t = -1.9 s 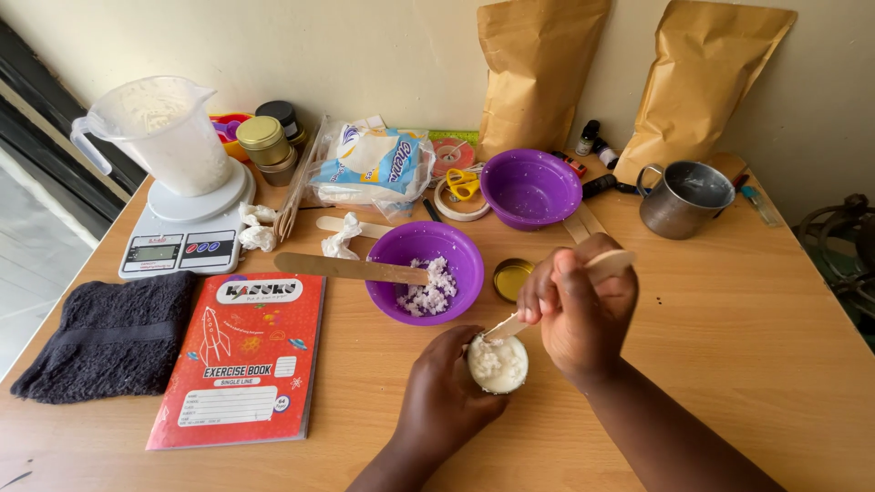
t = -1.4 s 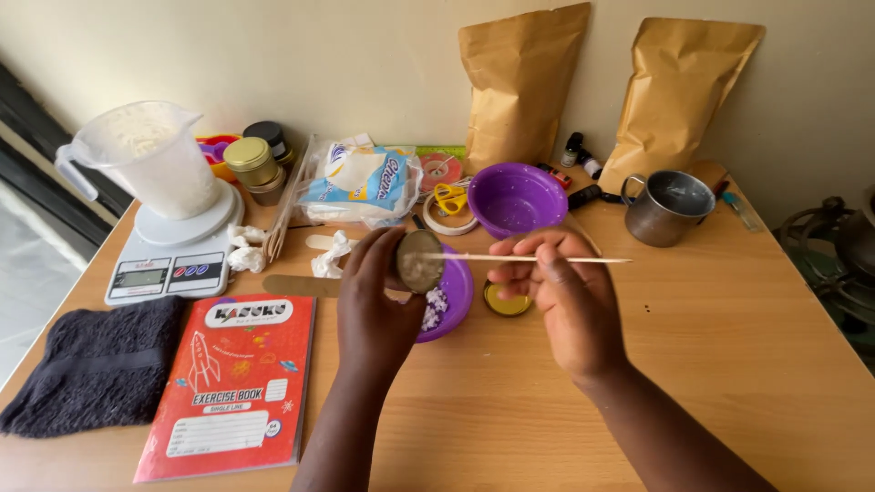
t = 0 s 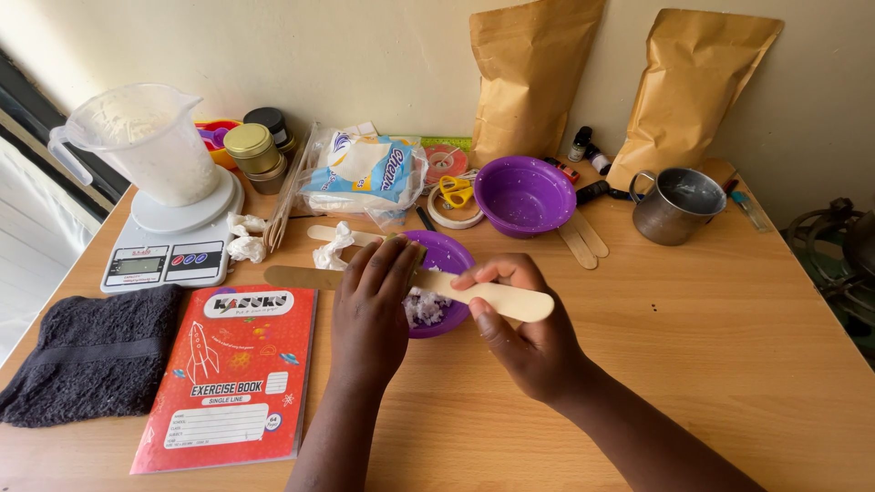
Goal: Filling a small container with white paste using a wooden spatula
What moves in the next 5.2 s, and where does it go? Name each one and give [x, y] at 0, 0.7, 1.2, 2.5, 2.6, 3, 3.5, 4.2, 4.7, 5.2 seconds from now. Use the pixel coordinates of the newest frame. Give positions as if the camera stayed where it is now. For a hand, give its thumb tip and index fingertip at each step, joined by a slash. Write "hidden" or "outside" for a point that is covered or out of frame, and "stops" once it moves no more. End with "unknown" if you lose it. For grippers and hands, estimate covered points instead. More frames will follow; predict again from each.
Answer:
small jar of white paste: [406, 260] [407, 259] [409, 260] [401, 270] [400, 267] [521, 399] [505, 384] stops
pale wooden spatula: [481, 294] [483, 292] [488, 294] [519, 259] [532, 255] [601, 271] [561, 277] [542, 300] [553, 308] [548, 304]
left hand: [402, 276]/[416, 250] [407, 276]/[423, 253] [401, 278]/[423, 250] [396, 297]/[388, 243] [398, 297]/[384, 242] [517, 443]/[517, 358] [506, 425]/[495, 355] [505, 422]/[483, 360] stops
right hand: [476, 307]/[481, 284] [473, 302]/[478, 282] [485, 301]/[483, 282] [532, 243]/[511, 252] [549, 240]/[526, 248] [662, 215]/[619, 229] [586, 228]/[554, 242] [557, 250]/[529, 268] [595, 264]/[553, 289] [577, 241]/[550, 272]

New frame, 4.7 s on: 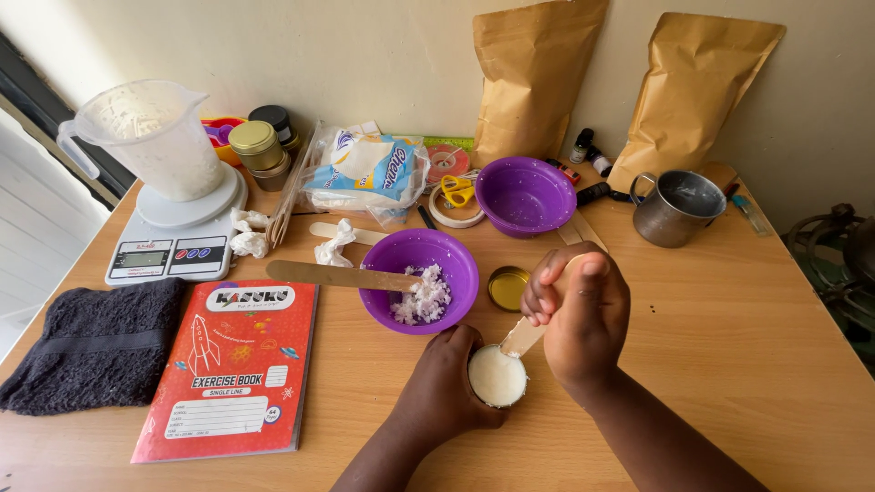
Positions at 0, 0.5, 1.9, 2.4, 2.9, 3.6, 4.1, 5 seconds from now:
pale wooden spatula: [550, 302] [545, 299] [548, 290] [540, 298] [525, 314] [546, 302] [547, 291] [542, 298]
right hand: [591, 259]/[550, 283] [575, 237]/[548, 268] [592, 210]/[568, 241] [581, 218]/[557, 246] [565, 233]/[545, 259] [565, 249]/[542, 277] [584, 209]/[560, 242] [579, 215]/[558, 244]

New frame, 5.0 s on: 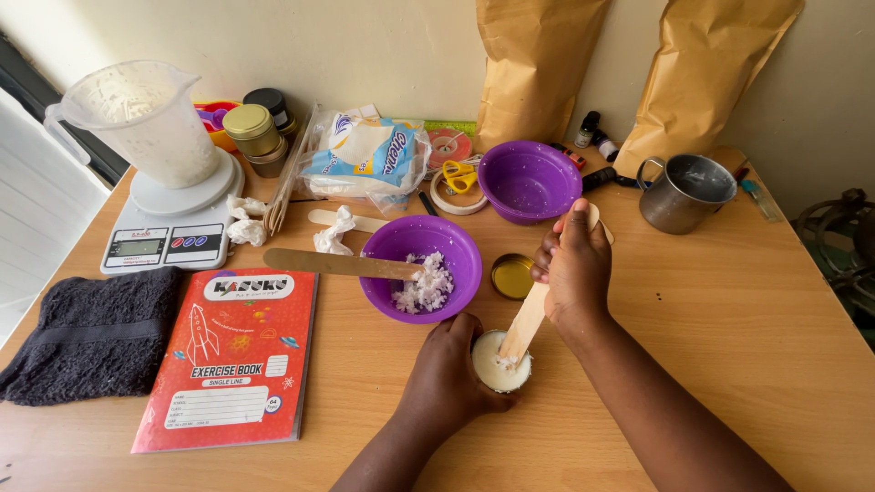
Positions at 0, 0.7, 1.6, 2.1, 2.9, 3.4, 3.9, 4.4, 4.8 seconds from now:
small jar of white paste: [500, 362] [500, 362] [497, 360] [497, 359] [498, 370] [498, 374] [496, 366] [496, 371] [501, 383]
pale wooden spatula: [547, 287] [535, 298] [573, 289] [566, 289] [552, 282] [546, 287] [566, 295] [551, 287] [539, 293]
left hand: [515, 405]/[480, 344] [512, 408]/[480, 344] [501, 398]/[488, 337] [501, 402]/[487, 340] [487, 407]/[501, 363] [496, 433]/[492, 329] [494, 409]/[488, 347] [489, 411]/[497, 348] [490, 420]/[488, 375]
right hand: [586, 201]/[563, 232] [574, 219]/[553, 245] [614, 225]/[584, 256] [614, 232]/[580, 258] [612, 208]/[578, 235] [600, 207]/[569, 237] [610, 238]/[578, 265] [612, 216]/[577, 244] [593, 213]/[562, 239]

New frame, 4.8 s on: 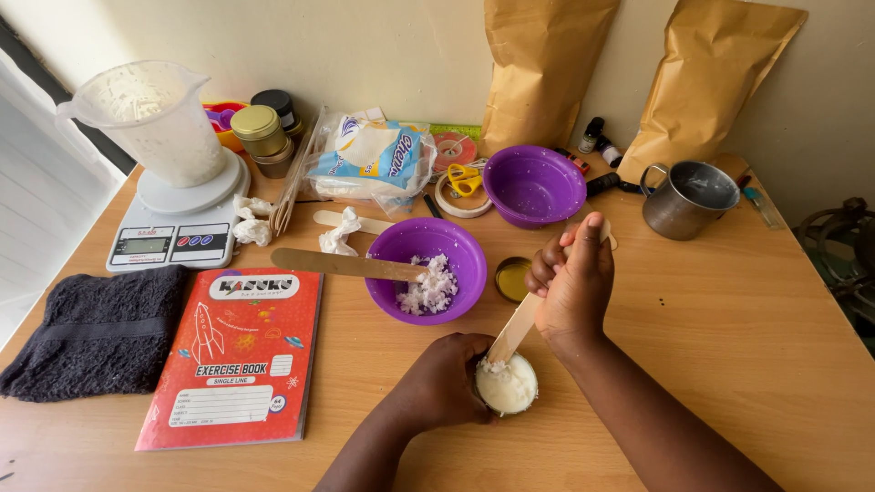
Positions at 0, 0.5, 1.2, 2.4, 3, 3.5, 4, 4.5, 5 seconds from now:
small jar of white paste: [506, 384] [513, 396] [497, 378] [500, 375] [500, 378] [507, 389] [514, 394] [501, 364] [501, 363]
pale wooden spatula: [545, 295] [524, 306] [538, 294] [566, 296] [547, 291] [529, 299] [521, 305] [561, 284] [572, 285]
left hand: [495, 421]/[493, 376] [494, 438]/[503, 392] [502, 428]/[487, 348] [498, 420]/[489, 354] [489, 422]/[495, 368] [493, 432]/[487, 394] [494, 437]/[501, 376] [500, 402]/[487, 340] [502, 395]/[487, 342]
right hand: [600, 217]/[569, 242] [565, 218]/[541, 249] [593, 222]/[562, 250] [628, 228]/[591, 254] [602, 218]/[572, 244] [574, 215]/[551, 247] [551, 216]/[532, 251] [619, 216]/[585, 246] [634, 222]/[596, 247]

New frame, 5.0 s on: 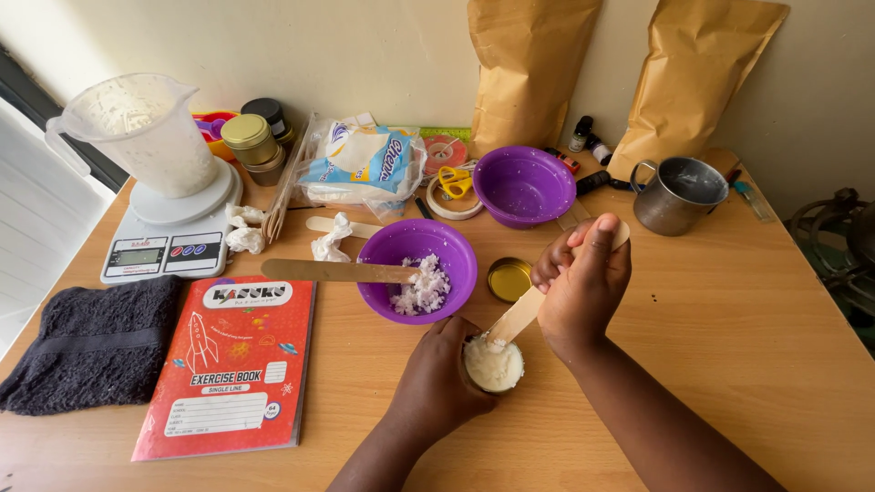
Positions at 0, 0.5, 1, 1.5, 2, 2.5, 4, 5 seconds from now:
small jar of white paste: [492, 364] [497, 372] [498, 378] [489, 328] [408, 240] [400, 234] [409, 225] [393, 228]
pale wooden spatula: [556, 284] [547, 284] [538, 287] [591, 260] [518, 234] [511, 240] [496, 268] [525, 252]
left hand: [493, 395]/[478, 343] [488, 409]/[491, 348] [491, 413]/[501, 359] [469, 346]/[490, 293] [391, 262]/[422, 212] [383, 251]/[405, 210] [388, 252]/[428, 223] [378, 258]/[385, 206]
right hand: [615, 220]/[580, 245] [601, 214]/[570, 241] [586, 208]/[559, 240] [671, 193]/[639, 236] [546, 216]/[531, 225] [540, 230]/[526, 239] [490, 270]/[496, 268] [538, 232]/[534, 241]

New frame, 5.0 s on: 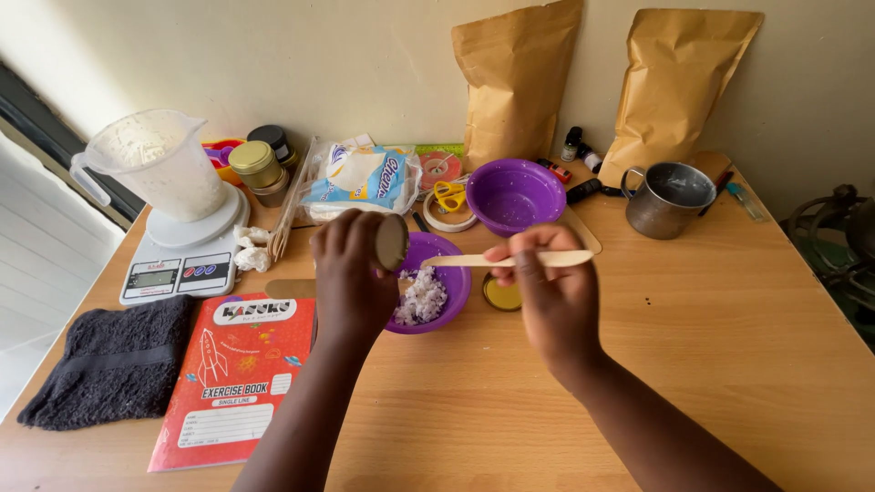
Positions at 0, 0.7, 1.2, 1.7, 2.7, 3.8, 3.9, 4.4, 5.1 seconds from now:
small jar of white paste: [387, 242] [500, 392] [488, 387] stops
pale wooden spatula: [507, 260] [518, 297] [513, 304] [529, 305] [536, 303] [538, 295] [539, 295] [533, 300] [511, 312]
left hand: [374, 271]/[378, 222] [492, 428]/[488, 364] [484, 422]/[483, 352] [489, 432]/[480, 359] [496, 412]/[480, 348] [492, 415]/[479, 346] [494, 419]/[479, 347] [496, 418]/[478, 347] [485, 426]/[487, 349]
right hand: [517, 241]/[516, 249] [504, 241]/[509, 260] [527, 236]/[507, 271] [542, 244]/[520, 279] [564, 243]/[543, 277] [575, 226]/[553, 259] [573, 226]/[554, 258] [569, 226]/[550, 257] [537, 232]/[526, 262]

